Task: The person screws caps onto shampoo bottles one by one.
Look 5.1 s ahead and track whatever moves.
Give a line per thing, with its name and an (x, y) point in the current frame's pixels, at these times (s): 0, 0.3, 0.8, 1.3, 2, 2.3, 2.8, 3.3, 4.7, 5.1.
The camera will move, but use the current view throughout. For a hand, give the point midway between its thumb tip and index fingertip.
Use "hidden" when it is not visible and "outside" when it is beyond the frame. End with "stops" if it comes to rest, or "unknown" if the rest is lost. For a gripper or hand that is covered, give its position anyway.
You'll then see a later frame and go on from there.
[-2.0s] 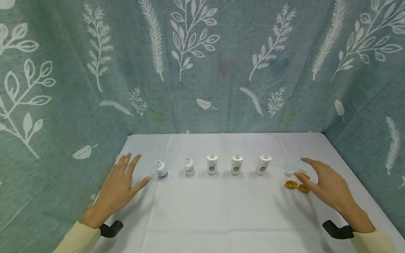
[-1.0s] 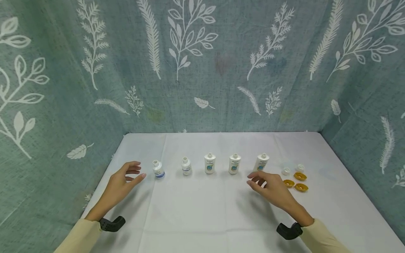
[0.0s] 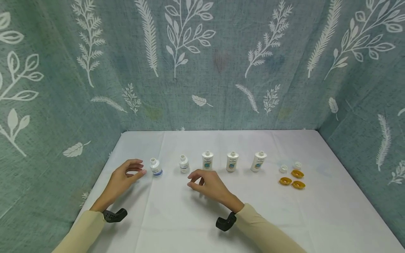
small white bottle with blue label: (156, 168) (156, 168) (156, 168) (156, 168) (154, 167) (154, 168) (157, 174) (167, 181) (189, 192) (190, 192)
left hand: (137, 166) (138, 165) (141, 165) (144, 163) (145, 163) (145, 165) (148, 171) (159, 179) (181, 190) (182, 191)
right hand: (181, 181) (169, 182) (157, 175) (154, 168) (150, 168) (149, 169) (151, 175) (161, 183) (184, 192) (184, 193)

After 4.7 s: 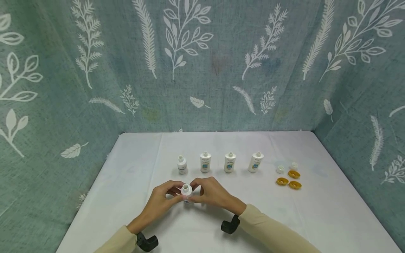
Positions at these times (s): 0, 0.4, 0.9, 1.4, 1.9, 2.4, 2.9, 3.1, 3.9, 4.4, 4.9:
white screw cap: (280, 169) (280, 169) (280, 169) (280, 169) (280, 169) (280, 169) (280, 169) (280, 169) (278, 169) (277, 170) (268, 174)
right hand: (182, 193) (182, 194) (190, 190) (220, 186) (252, 176) (264, 168) (268, 168) (268, 169) (268, 170) (265, 171) (258, 175)

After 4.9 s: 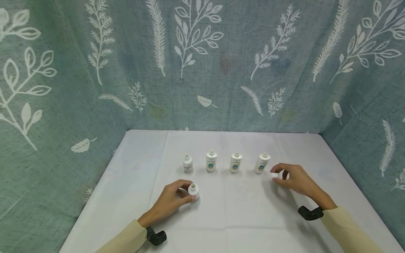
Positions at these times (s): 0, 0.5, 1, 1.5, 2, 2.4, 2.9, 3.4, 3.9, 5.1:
white screw cap: (275, 175) (262, 178) (248, 181) (234, 181) (220, 182) (209, 183) (199, 184) (193, 186) stops
right hand: (264, 176) (250, 179) (237, 181) (225, 182) (212, 183) (201, 184) (191, 185) (185, 186) stops

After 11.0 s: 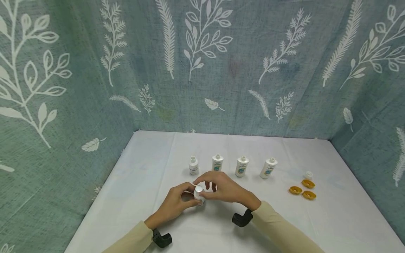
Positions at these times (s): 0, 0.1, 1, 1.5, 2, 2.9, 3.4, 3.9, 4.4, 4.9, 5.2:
small white bottle with blue label: (199, 196) (199, 196) (199, 197) (200, 195) (199, 195) (166, 174) (160, 165) stops
white screw cap: (199, 189) (199, 190) (199, 190) (199, 189) (199, 189) (164, 168) (158, 159) (158, 156) stops
left hand: (192, 197) (192, 197) (193, 197) (193, 197) (193, 197) (160, 175) (153, 165) (152, 162) (151, 161) (148, 171) (154, 176)
right hand: (190, 189) (190, 189) (188, 191) (190, 190) (193, 194) (160, 172) (153, 163) (153, 160) (154, 158) (156, 160) (166, 159)

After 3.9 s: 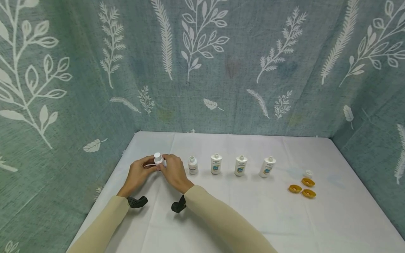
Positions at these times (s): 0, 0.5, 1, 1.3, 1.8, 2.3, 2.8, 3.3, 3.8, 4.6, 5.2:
small white bottle with pale label: (193, 165) (193, 165) (193, 165) (193, 165) (193, 165) (193, 165) (192, 165) (191, 165) (190, 166) (192, 178) (201, 188)
left hand: (152, 161) (151, 161) (148, 171) (154, 175) (168, 174) (178, 167) (182, 166) (184, 164) (182, 165) (185, 178) (194, 188)
right hand: (152, 160) (153, 158) (155, 159) (164, 158) (179, 158) (185, 160) (185, 161) (184, 162) (182, 164) (185, 176) (194, 187)

